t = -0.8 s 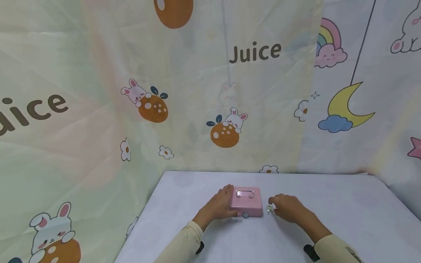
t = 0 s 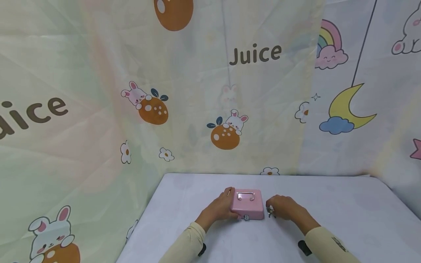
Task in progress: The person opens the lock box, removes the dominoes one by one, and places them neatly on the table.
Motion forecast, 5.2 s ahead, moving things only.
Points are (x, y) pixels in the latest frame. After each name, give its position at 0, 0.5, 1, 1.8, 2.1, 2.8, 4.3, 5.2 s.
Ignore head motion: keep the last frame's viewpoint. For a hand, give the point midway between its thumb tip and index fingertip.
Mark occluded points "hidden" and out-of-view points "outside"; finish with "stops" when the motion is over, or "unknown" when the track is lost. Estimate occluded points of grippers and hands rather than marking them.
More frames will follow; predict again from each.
small silver keys on a ring: (270, 210) (269, 212) (270, 212) (272, 217) (274, 218) (275, 218) (256, 223) (253, 226)
right hand: (273, 214) (273, 215) (273, 215) (275, 221) (278, 223) (278, 224) (258, 230) (256, 229)

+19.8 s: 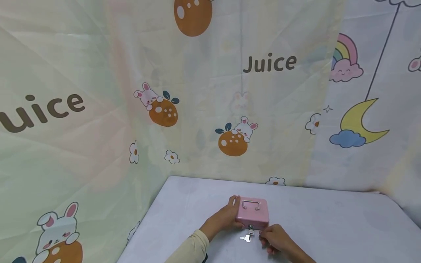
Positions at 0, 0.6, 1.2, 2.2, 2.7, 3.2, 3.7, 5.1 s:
right hand: (262, 240) (273, 230) (271, 220) (267, 217) (267, 218) (267, 217) (267, 216) (268, 212)

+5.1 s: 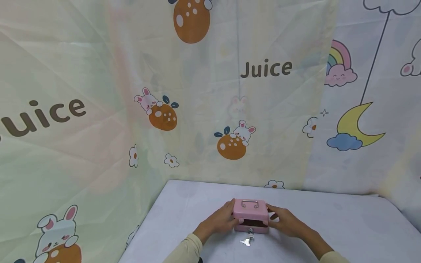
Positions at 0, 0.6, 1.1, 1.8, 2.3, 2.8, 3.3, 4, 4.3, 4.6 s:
left hand: (242, 210) (239, 204) (238, 201) (238, 198) (238, 197) (238, 194) stops
right hand: (267, 215) (267, 210) (267, 207) (266, 203) (265, 201) (266, 199) (266, 196) stops

